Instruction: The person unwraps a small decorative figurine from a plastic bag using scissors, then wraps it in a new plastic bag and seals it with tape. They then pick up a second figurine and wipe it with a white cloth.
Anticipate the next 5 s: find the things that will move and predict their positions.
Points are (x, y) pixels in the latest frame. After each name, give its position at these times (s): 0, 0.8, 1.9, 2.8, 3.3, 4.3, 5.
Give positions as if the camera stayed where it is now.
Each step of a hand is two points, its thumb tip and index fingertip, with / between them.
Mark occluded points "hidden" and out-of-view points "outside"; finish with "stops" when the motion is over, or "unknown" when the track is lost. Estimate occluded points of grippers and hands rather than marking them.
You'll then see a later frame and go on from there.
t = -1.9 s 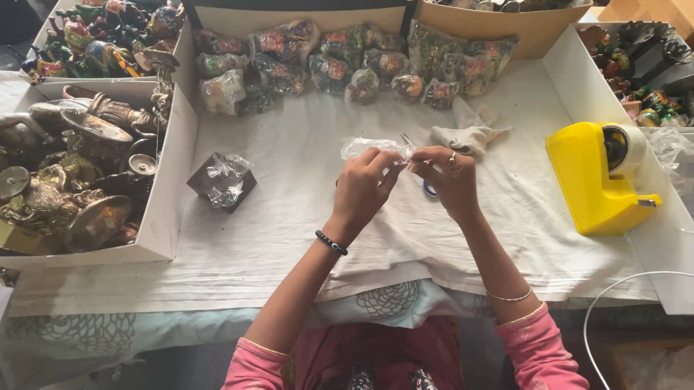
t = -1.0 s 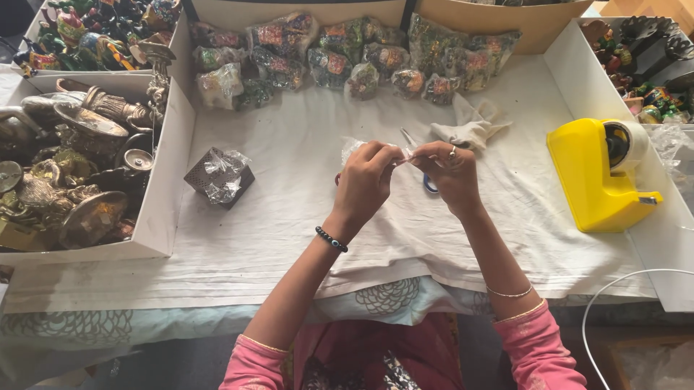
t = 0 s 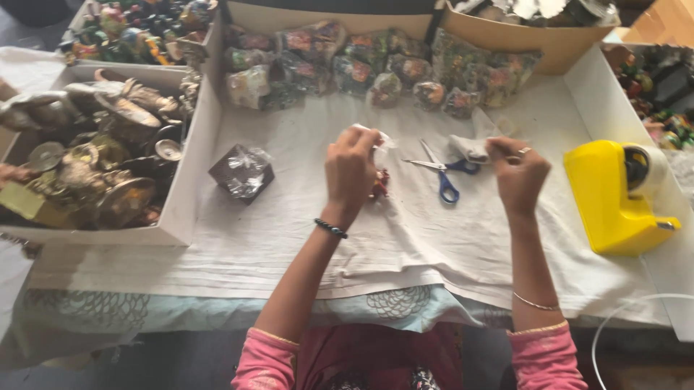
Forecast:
strip of clear tape: (483, 146) (216, 152) (208, 157) (211, 163) (208, 161) (214, 168) hidden
left hand: (374, 145)/(380, 140) (404, 173)/(407, 162) (407, 169)/(409, 162) (406, 169)/(412, 161) (409, 169)/(412, 162) stops
right hand: (486, 144)/(488, 141) (224, 170)/(216, 166) (222, 157)/(227, 159) (227, 168)/(234, 172) (216, 161)/(213, 159) (225, 174)/(231, 173) (214, 208)/(219, 163)

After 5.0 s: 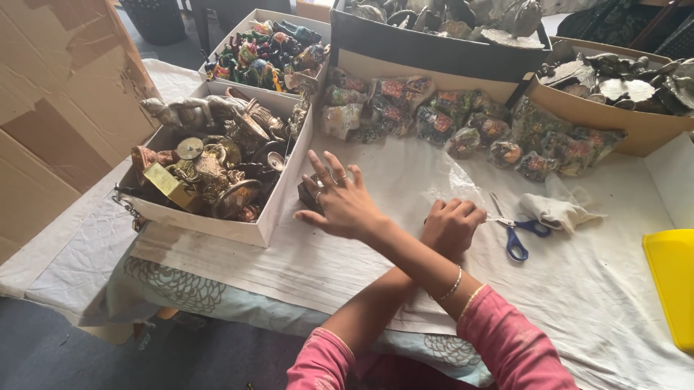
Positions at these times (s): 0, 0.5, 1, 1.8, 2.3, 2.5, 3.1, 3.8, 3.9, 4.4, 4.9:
clear bubble wrap piece: (460, 182) (456, 189) (476, 227) (489, 241) (487, 243) (487, 242) (485, 254) (486, 236) (484, 243) (466, 219) (468, 218)
left hand: (480, 220)/(483, 215) (463, 195)/(468, 197) (474, 197)/(479, 202) (490, 217)/(490, 211) (489, 210)/(490, 214) (486, 206)/(489, 209) (490, 216)/(489, 204) (472, 193)/(473, 188) (475, 198)/(473, 185) (476, 223)/(480, 222) (461, 174)/(462, 169)
right hand: (298, 216)/(308, 179) (457, 184)/(434, 180) (503, 220)/(499, 228) (499, 218)/(499, 211) (497, 225)/(502, 220) (497, 224)/(501, 209) (487, 223)/(482, 218) (513, 221)/(513, 220) (524, 249)/(535, 238) (507, 229)/(527, 177) (508, 249)/(498, 243)

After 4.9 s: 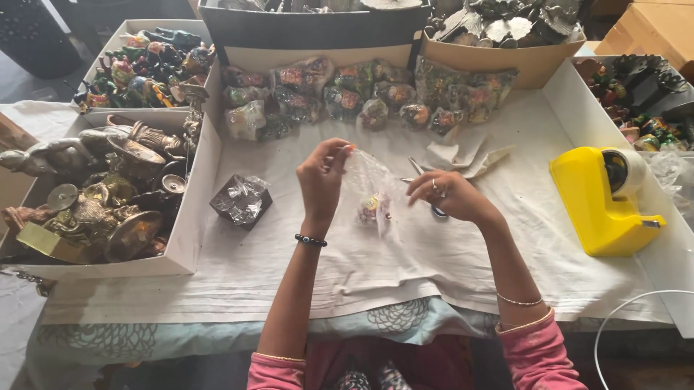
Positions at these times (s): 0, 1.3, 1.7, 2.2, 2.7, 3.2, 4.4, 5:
clear bubble wrap piece: (371, 190) (357, 166) (353, 166) (362, 169) (366, 169) (370, 166) (372, 169) (380, 176)
blue-handled scissors: (430, 186) (420, 178) (373, 206) (366, 205) (365, 202) (364, 202) (366, 202) (441, 178)
left hand: (351, 149)/(352, 143) (334, 148)/(341, 145) (328, 152)/(346, 147) (337, 156)/(358, 153) (339, 157)/(362, 154) (339, 155)/(367, 154) (337, 155)/(370, 158) (361, 162)/(386, 164)
right hand: (422, 206)/(410, 203) (426, 194)/(414, 178) (390, 206)/(356, 218) (372, 212)/(360, 224) (372, 210)/(362, 222) (365, 217)/(362, 224) (367, 216)/(361, 223) (400, 185)/(416, 171)

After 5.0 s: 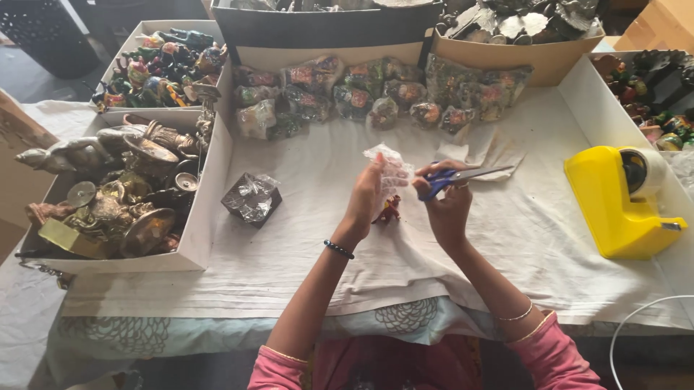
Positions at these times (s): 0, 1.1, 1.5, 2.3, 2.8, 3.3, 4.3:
blue-handled scissors: (453, 177) (452, 161) (454, 160) (455, 159) (448, 162) stops
small scrap of clear taped plastic: (376, 153) (257, 188) (256, 193) (239, 186) (240, 197) (254, 202) (245, 198)
left hand: (372, 159)/(397, 161) (257, 193)/(251, 189) (259, 197)/(251, 197) (241, 187)/(242, 190) (246, 192)/(239, 190) (255, 203)/(247, 201) (245, 197)/(237, 196)
right hand: (411, 183)/(428, 169) (416, 169)/(433, 158) (419, 167)/(436, 156) (419, 167)/(435, 158) stops

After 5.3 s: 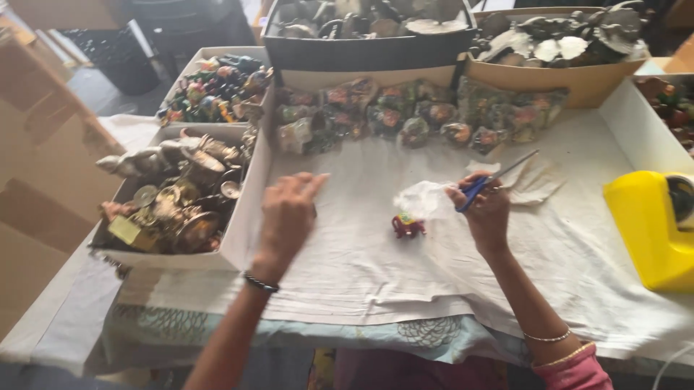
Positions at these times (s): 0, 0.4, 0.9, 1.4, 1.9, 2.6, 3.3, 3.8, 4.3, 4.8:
clear bubble wrap piece: (426, 199) (419, 190) (415, 190) (421, 200) (429, 211) (430, 224) (373, 188) (405, 188) (425, 228) (426, 229)
blue-handled scissors: (487, 182) (502, 181) (507, 192) (514, 205) stops
small red painted elephant figurine: (408, 225) (408, 225) (408, 225) (408, 225) (408, 225) (408, 225) (411, 231) (440, 211) (444, 216) (432, 233)
left hand: (317, 202)/(325, 176) (399, 200)/(403, 180) (392, 204)/(400, 185) (381, 181)/(392, 186) (418, 205)/(414, 200) (417, 206)/(423, 208) (371, 189)/(352, 167) (384, 210)/(392, 203) (424, 260)/(429, 212) (414, 257)/(428, 198)
right hand: (451, 189)/(466, 180) (487, 187)/(511, 161) (487, 191)/(490, 171) (454, 216)/(450, 214) (432, 219)/(443, 191) (448, 208)/(439, 208) (402, 252)/(397, 225) (431, 219)/(440, 190) (432, 229)/(436, 198) (436, 251)/(422, 219)

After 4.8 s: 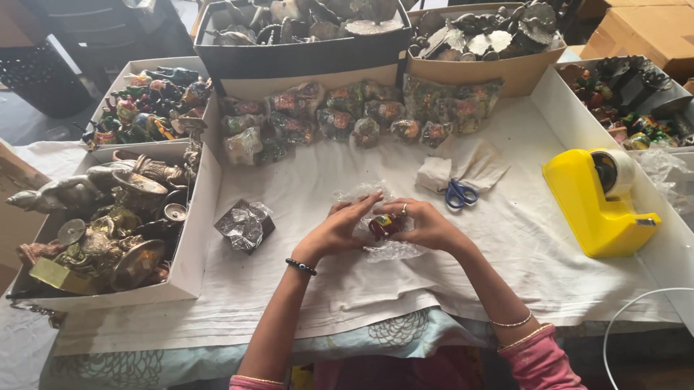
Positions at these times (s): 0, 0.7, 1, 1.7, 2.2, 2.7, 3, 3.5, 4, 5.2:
left hand: (374, 250)/(379, 190) (294, 320)/(309, 307) (289, 347)/(288, 319) (270, 334)/(273, 329) (379, 225)/(380, 201) (368, 252)/(367, 208) (378, 255)/(367, 204) (383, 258)/(389, 226) (387, 252)/(381, 232) (377, 237)/(373, 218)
right hand: (393, 241)/(375, 212) (496, 298)/(483, 290) (516, 302)/(496, 291) (522, 316)/(512, 309) (411, 191)/(399, 182) (397, 236)/(380, 206) (390, 232)/(386, 208) (431, 257)/(403, 233) (405, 207)/(404, 208) (407, 229)/(398, 213)

